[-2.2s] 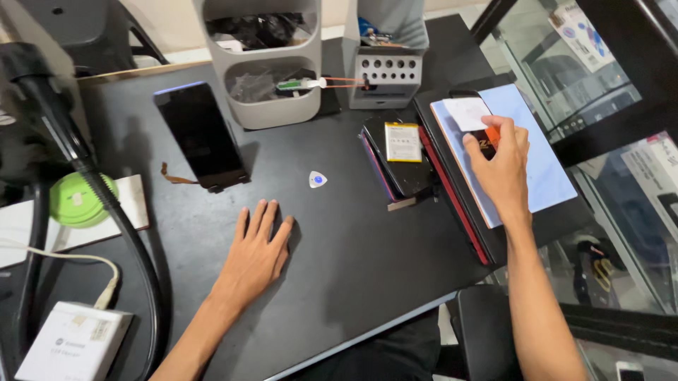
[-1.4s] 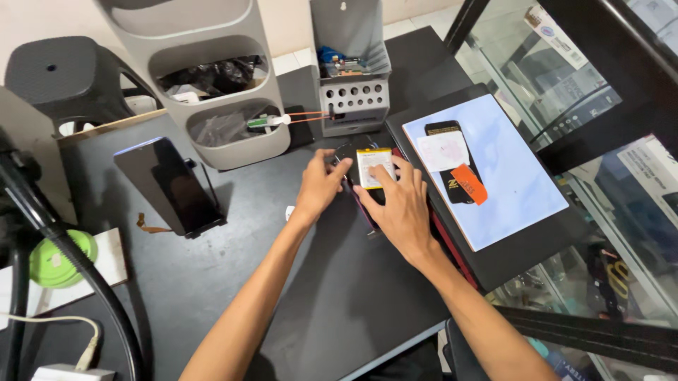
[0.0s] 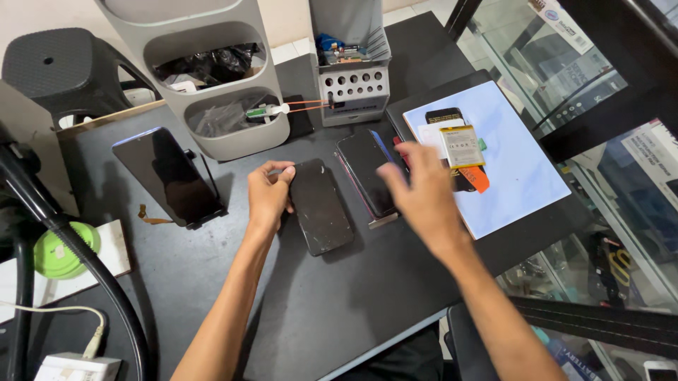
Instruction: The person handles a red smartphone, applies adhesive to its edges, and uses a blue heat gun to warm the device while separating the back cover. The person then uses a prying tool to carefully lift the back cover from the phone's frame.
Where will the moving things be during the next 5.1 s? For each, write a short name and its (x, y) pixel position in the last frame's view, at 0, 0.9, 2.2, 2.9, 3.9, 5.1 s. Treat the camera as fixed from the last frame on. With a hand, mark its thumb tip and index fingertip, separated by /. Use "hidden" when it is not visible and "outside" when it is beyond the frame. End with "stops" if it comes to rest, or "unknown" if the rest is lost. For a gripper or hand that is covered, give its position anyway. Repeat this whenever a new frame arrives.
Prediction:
cracked black phone screen: (321, 206) (329, 225) (329, 225) (329, 225) hidden hidden
black smartphone: (367, 169) (359, 172) (280, 258) (313, 212) (324, 207) (324, 207)
red smartphone: hidden hidden (365, 191) (362, 182) (354, 186) (335, 206)
left hand: (292, 167)/(294, 167) (322, 178)/(307, 167) (250, 218)/(303, 247) (308, 202)/(297, 199) (339, 196)/(334, 182) (295, 214)/(302, 218)
right hand: (381, 170)/(400, 145) (351, 205)/(377, 163) (315, 238)/(307, 247) (357, 210)/(369, 172) (378, 191)/(366, 184) (359, 201)/(350, 200)

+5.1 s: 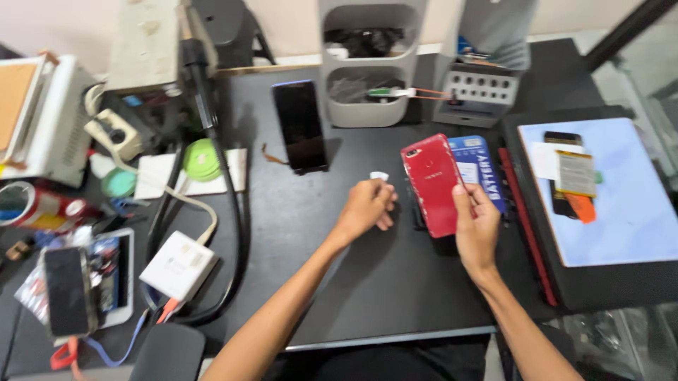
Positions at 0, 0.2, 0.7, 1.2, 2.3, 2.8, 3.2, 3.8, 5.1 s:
red smartphone: (435, 185) (392, 193) (317, 216) (311, 212) (297, 216) (138, 185) outside outside outside
left hand: (389, 188)/(392, 195) (375, 201)/(376, 167) (318, 211)/(332, 201) (311, 204)/(326, 193) (296, 194)/(309, 190) (133, 162)/(160, 158) outside outside outside
right hand: (459, 188)/(448, 186) (415, 202)/(405, 197) (343, 227)/(329, 222) (337, 219)/(326, 214) (325, 208)/(310, 216) (186, 181)/(186, 201) (4, 234)/(34, 239) outside outside

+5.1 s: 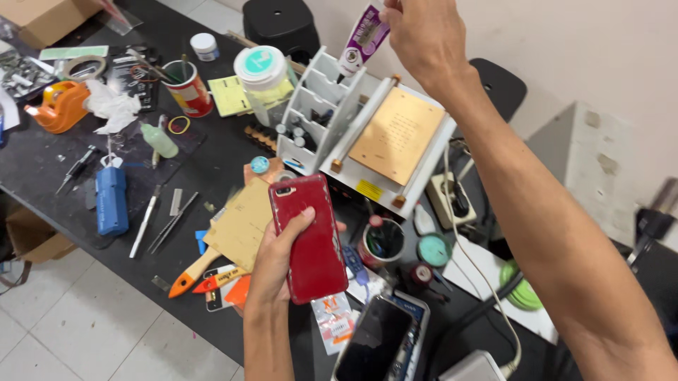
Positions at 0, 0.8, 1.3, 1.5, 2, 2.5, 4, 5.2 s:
red smartphone: (308, 238) outside outside outside outside outside outside outside
purple and white glue tube: (363, 40) outside outside outside outside stops
left hand: (309, 209)/(321, 202) outside/(575, 370) outside outside outside outside outside outside
right hand: (383, 13)/(394, 11) outside outside outside outside outside outside outside

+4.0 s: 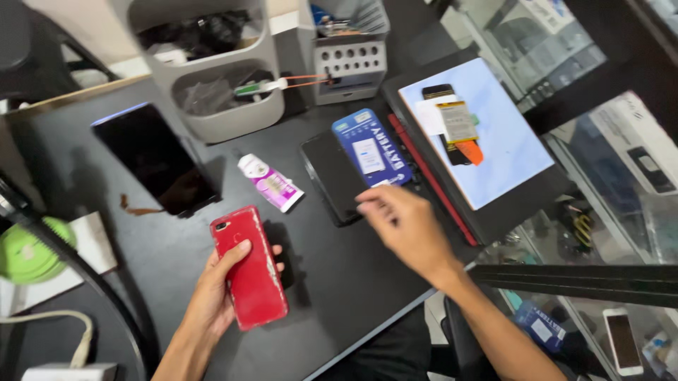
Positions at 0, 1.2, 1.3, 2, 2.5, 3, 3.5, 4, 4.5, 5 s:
red smartphone: (249, 268) (230, 272) (203, 280) (133, 302) (139, 304) (138, 306) (144, 304) (160, 300) stops
orange plastic pry card: (470, 152) (465, 130) (394, 151) (204, 258) (203, 261) (204, 264) (209, 265) (220, 266) stops
left hand: (245, 243)/(255, 230) (216, 253)/(245, 238) (187, 263)/(212, 234) (114, 287)/(136, 239) (126, 290)/(139, 246) (127, 291)/(142, 247) (134, 289)/(151, 243) (156, 283)/(156, 245) (166, 279)/(164, 242) (164, 280)/(157, 246)
right hand: (363, 211)/(364, 199) (475, 140)/(469, 119) (399, 171)/(391, 159) (192, 280)/(187, 267) (188, 280)/(185, 267) (189, 282)/(184, 270) (198, 279)/(193, 275) (205, 276)/(208, 274) stops

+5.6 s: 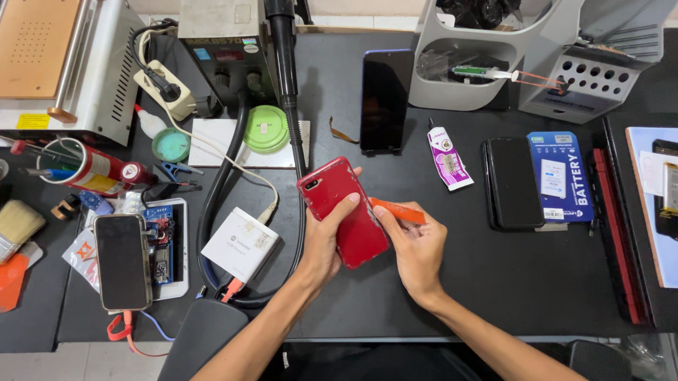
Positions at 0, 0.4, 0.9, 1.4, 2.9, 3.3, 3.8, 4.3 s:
red smartphone: (343, 213) (349, 214) (397, 226) (437, 219) (387, 215) stops
orange plastic pry card: (398, 212) (422, 208) (476, 240) stops
thin metal pry blade: (552, 228) (552, 228) (552, 228) (543, 238) (438, 238) (435, 235) (427, 226) (425, 232)
left hand: (355, 197)/(353, 170) (366, 202)/(364, 177) (409, 214)/(416, 193) (451, 203)/(458, 181) (396, 199)/(416, 172) (401, 199)/(407, 168) (399, 193)/(412, 171) (394, 190)/(410, 171)
right hand: (380, 212)/(377, 206) (403, 214)/(400, 209) (546, 243)/(565, 229) (546, 254)/(553, 241) (444, 255)/(445, 238) (441, 250)/(447, 234) (443, 235)/(433, 227) (437, 238)/(425, 233)

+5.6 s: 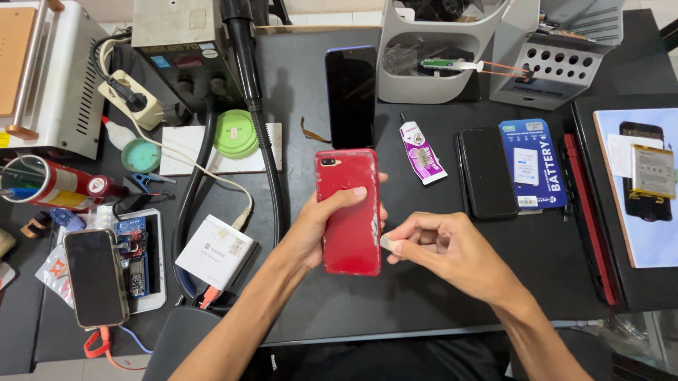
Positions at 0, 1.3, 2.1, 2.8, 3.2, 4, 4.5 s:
red smartphone: (349, 212) (323, 190) (328, 190) (397, 216) (388, 220) (381, 216) (376, 221)
thin metal pry blade: (390, 244) (382, 239) (384, 222) (440, 199) (414, 200) (421, 206) (426, 201)
left hand: (361, 192)/(380, 176) (320, 165)/(335, 146) (325, 169)/(329, 144) (395, 240)/(387, 189) (416, 245)/(397, 195) (406, 243)/(377, 176) (402, 247)/(377, 185)
right hand: (397, 246)/(387, 244) (383, 233)/(372, 223) (382, 231)/(383, 208) (433, 207)/(428, 189) (422, 216)/(415, 201) (432, 208)/(427, 195) (437, 255)/(434, 223)

